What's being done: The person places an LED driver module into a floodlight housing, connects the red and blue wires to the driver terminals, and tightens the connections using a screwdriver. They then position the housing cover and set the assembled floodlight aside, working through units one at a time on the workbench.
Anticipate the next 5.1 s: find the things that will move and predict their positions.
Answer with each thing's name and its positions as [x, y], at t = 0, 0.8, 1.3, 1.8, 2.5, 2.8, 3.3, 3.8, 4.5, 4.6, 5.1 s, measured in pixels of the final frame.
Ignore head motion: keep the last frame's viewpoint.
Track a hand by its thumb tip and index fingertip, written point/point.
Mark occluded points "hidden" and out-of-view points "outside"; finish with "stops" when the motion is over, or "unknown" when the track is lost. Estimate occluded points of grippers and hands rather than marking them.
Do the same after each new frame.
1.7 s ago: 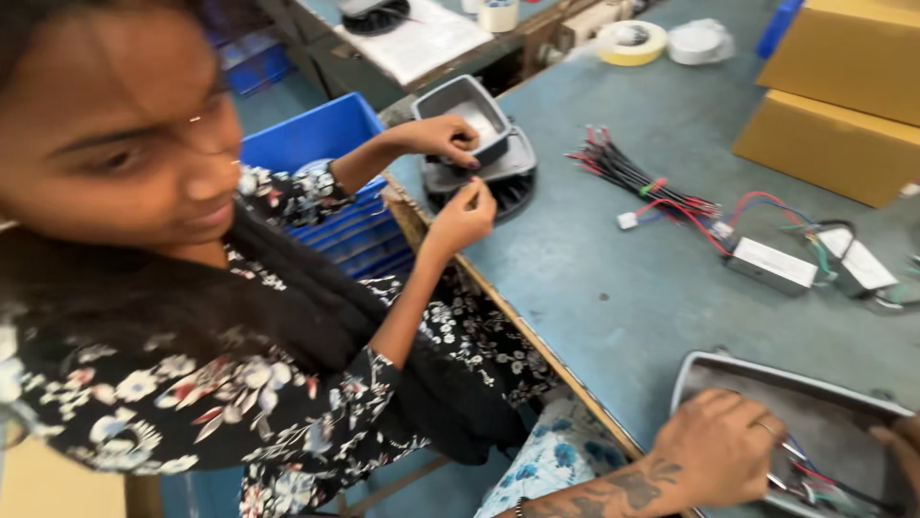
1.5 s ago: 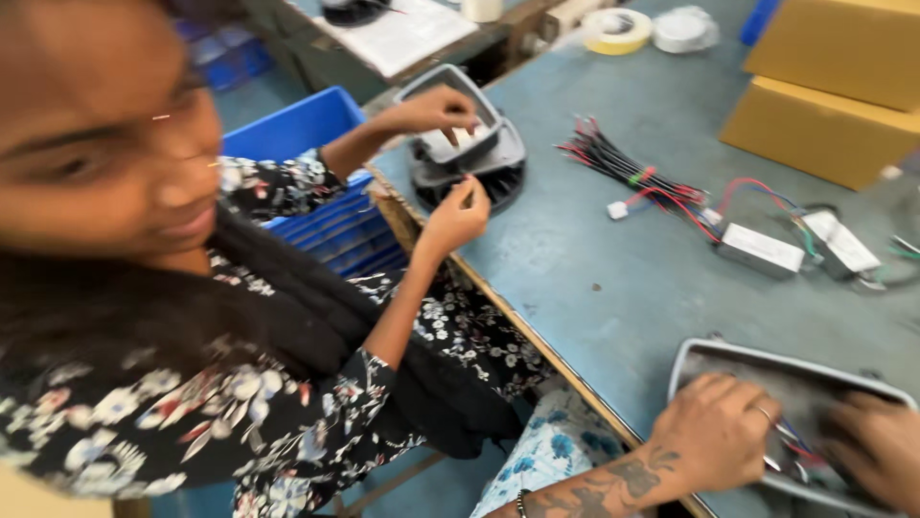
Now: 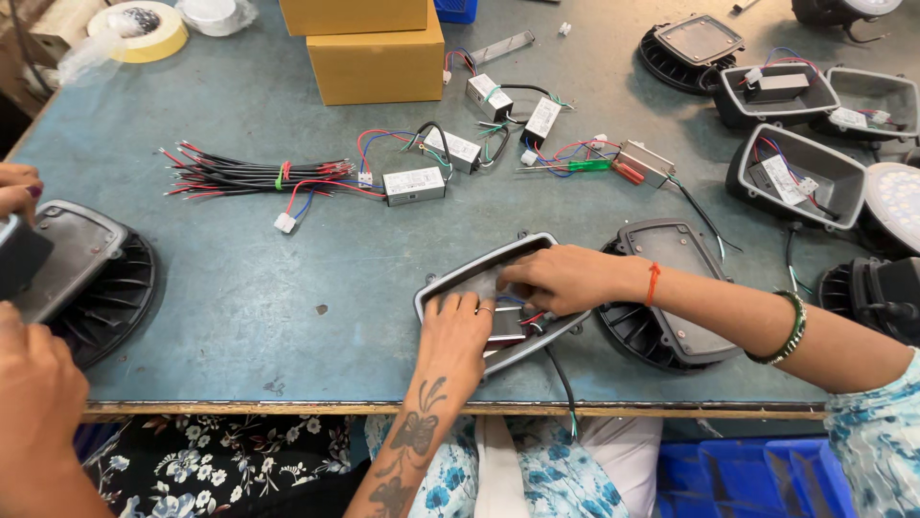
silver LED driver with wires and white connector: [503, 322] [509, 297] [506, 301] [503, 292] [507, 297] [502, 307] [499, 307] [507, 313] [517, 321] stops
left hand: [476, 340]/[491, 302] [502, 315]/[449, 267] [482, 322]/[459, 270] [486, 314]/[460, 272] [489, 336]/[464, 288] [475, 332]/[455, 297] [490, 323]/[450, 294] [494, 343]/[480, 290] [521, 348]/[519, 281] [538, 349]/[533, 280] [520, 314]/[512, 290]
right hand: [532, 308]/[503, 289] [526, 326]/[506, 278] [524, 323]/[510, 275] [520, 317]/[508, 273] [524, 324]/[516, 279] [523, 334]/[506, 290] [541, 365]/[512, 315] [557, 299]/[550, 279] [547, 308]/[535, 279] [545, 308]/[537, 278] [536, 311]/[529, 299]

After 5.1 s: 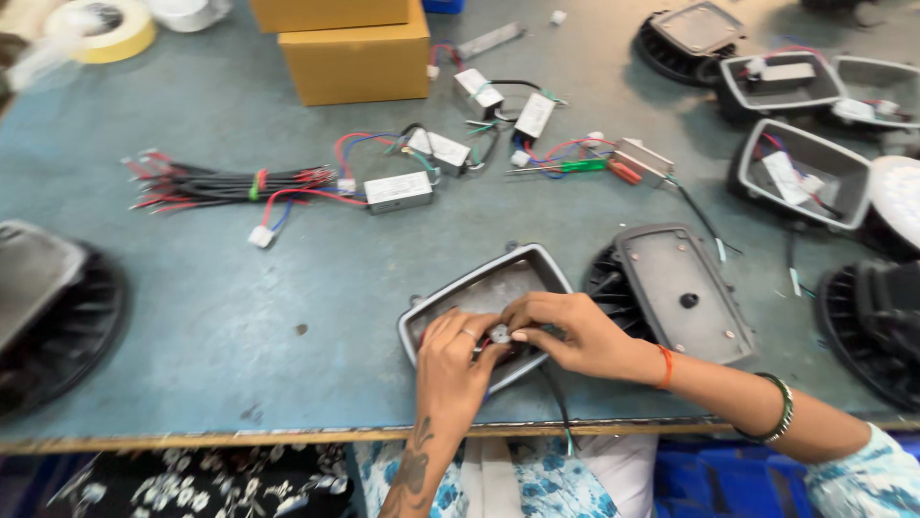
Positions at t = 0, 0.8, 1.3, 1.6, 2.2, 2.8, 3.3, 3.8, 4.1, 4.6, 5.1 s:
silver LED driver with wires and white connector: [500, 342] [480, 322] [480, 321] [485, 327] [482, 321] [478, 313] [476, 307] [479, 313] [480, 315] stops
red-handled screwdriver: [617, 167] [604, 163] [665, 143] [709, 204] [528, 309] [506, 300] [496, 292] [503, 296] [502, 295] [507, 296] [505, 303]
left hand: [505, 343]/[496, 317] [484, 328]/[477, 306] [482, 331]/[478, 309] [486, 335]/[478, 315] [484, 331]/[476, 311] [483, 324]/[475, 302] [478, 318]/[474, 296] [481, 324]/[476, 304] [481, 326]/[476, 305] [484, 326]/[478, 307] [480, 336]/[476, 311]
right hand: [521, 339]/[514, 327] [596, 167]/[609, 152] [680, 153]/[691, 136] [731, 208]/[729, 192] [536, 310]/[540, 288] [508, 305]/[528, 276] [515, 293]/[506, 275] [534, 299]/[519, 286] [520, 298]/[522, 280] [516, 296]/[529, 283] [518, 317]/[527, 293]

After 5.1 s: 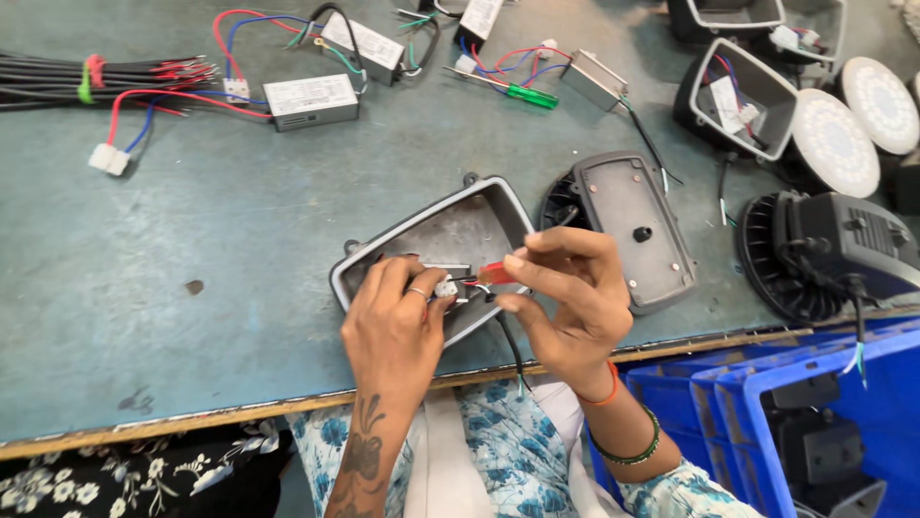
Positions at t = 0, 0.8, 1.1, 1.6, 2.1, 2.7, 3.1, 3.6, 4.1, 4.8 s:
red-handled screwdriver: [489, 273] [494, 269] [511, 286] [501, 280] [495, 288] [497, 287] [501, 282] [494, 287] [503, 278] [499, 279]
right hand: [501, 287]/[517, 261] [481, 281]/[501, 257] [503, 290]/[528, 273] [493, 286]/[515, 267] [505, 293]/[506, 290] [504, 285]/[509, 283] [513, 283]/[526, 267] [516, 284]/[510, 280] [516, 270]/[518, 270] [517, 273]/[522, 264]

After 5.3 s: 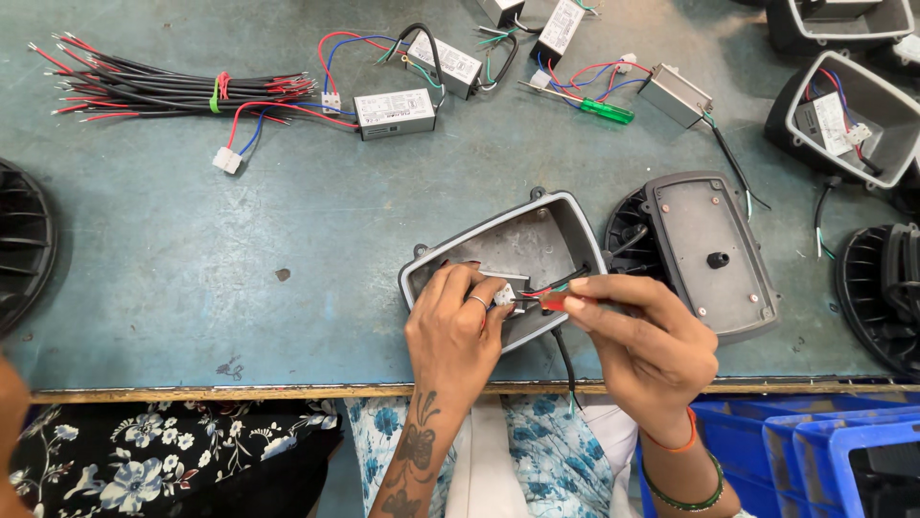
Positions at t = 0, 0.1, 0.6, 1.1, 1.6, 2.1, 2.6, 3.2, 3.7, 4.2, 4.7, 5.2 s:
silver LED driver with wires and white connector: [505, 292] [504, 293] [504, 301] [510, 301] [527, 298] [537, 300] [538, 301] [541, 298] [550, 300] stops
red-handled screwdriver: [551, 301] [554, 299] [611, 203] [554, 189] stops
left hand: [507, 308]/[498, 284] [506, 309]/[498, 285] [508, 313]/[500, 292] [514, 312]/[506, 289] [531, 311]/[522, 286] [538, 315]/[529, 287] [540, 317]/[530, 287] [545, 316]/[538, 296] [556, 318]/[555, 297] [557, 313]/[553, 289] [549, 312]/[549, 286] [556, 316]/[553, 289]
right hand: [574, 305]/[579, 294] [592, 303]/[591, 290] [642, 223]/[653, 216] [558, 301]/[551, 289] [574, 294]/[576, 285] [590, 297]/[581, 285] [591, 306]/[595, 294] [588, 295]/[586, 286] [593, 306]/[590, 300] [585, 300]/[583, 293] [598, 307]/[582, 301] [602, 309]/[586, 303]

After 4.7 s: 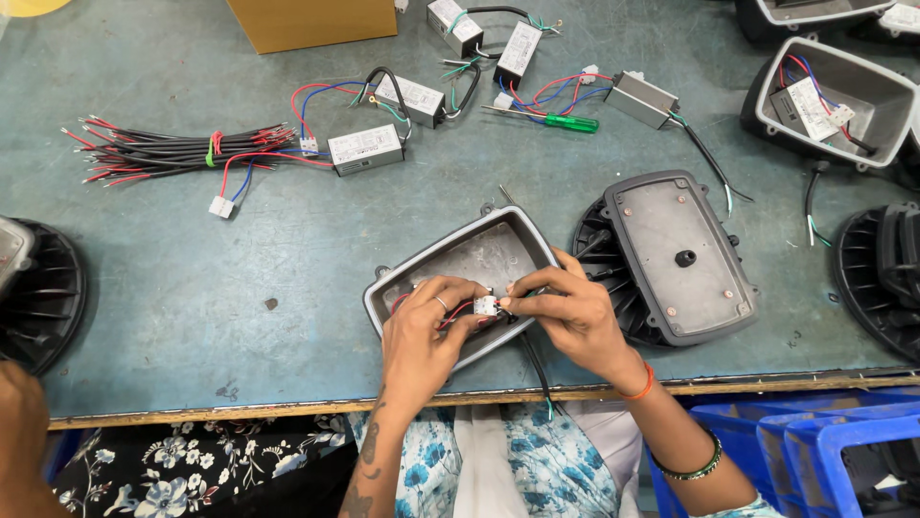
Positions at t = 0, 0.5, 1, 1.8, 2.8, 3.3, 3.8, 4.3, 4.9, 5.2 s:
silver LED driver with wires and white connector: [474, 305] [479, 308] [478, 308] [488, 300] [504, 295] [499, 294] [476, 302] [453, 314] stops
red-handled screwdriver: [510, 199] [510, 199] [510, 199] [510, 199] [510, 199] [510, 199] [510, 199] [529, 220] [554, 224] [529, 269]
left hand: [479, 317]/[478, 292] [486, 321]/[483, 295] [484, 317]/[478, 296] [490, 309]/[490, 286] [507, 306]/[505, 281] [504, 303]/[503, 277] [487, 310]/[482, 284] [466, 321]/[460, 295] [461, 320]/[453, 295] [460, 320]/[452, 295]
right hand: [531, 309]/[510, 305] [532, 311]/[510, 306] [516, 311]/[512, 305] [524, 305]/[520, 297] [548, 304]/[534, 289] [534, 300]/[527, 285] [560, 249]/[548, 228] [531, 234]/[529, 221] [545, 248]/[519, 220] [551, 304]/[485, 281]

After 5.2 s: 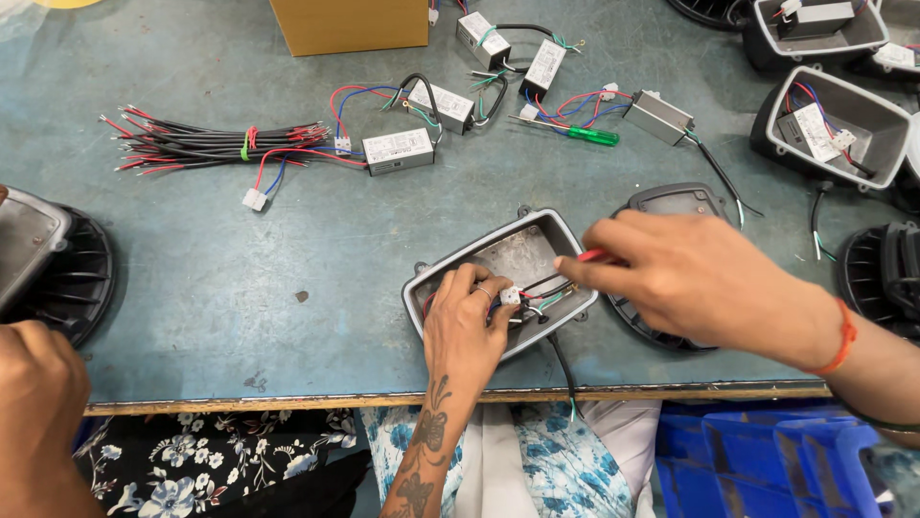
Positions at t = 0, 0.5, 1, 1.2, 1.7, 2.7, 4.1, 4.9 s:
silver LED driver with wires and white connector: [503, 302] [500, 302] [501, 302] [501, 305] [495, 295] [497, 302] [483, 298] [481, 291]
red-handled screwdriver: [584, 260] [552, 276] [530, 289] [528, 288] [524, 284] [517, 287] [524, 289] [517, 293]
left hand: [513, 309]/[506, 284] [510, 308]/[505, 283] [511, 308]/[504, 283] [509, 308]/[503, 284] [505, 300]/[501, 277] [502, 307]/[502, 282] [492, 303]/[486, 282] [489, 299]/[482, 276]
right hand: [624, 286]/[560, 263] [590, 303]/[547, 275] [564, 301]/[568, 283] [562, 295]/[541, 276] [568, 280]/[562, 261] [568, 291]/[558, 277] [571, 310]/[523, 288] [552, 310]/[544, 294]

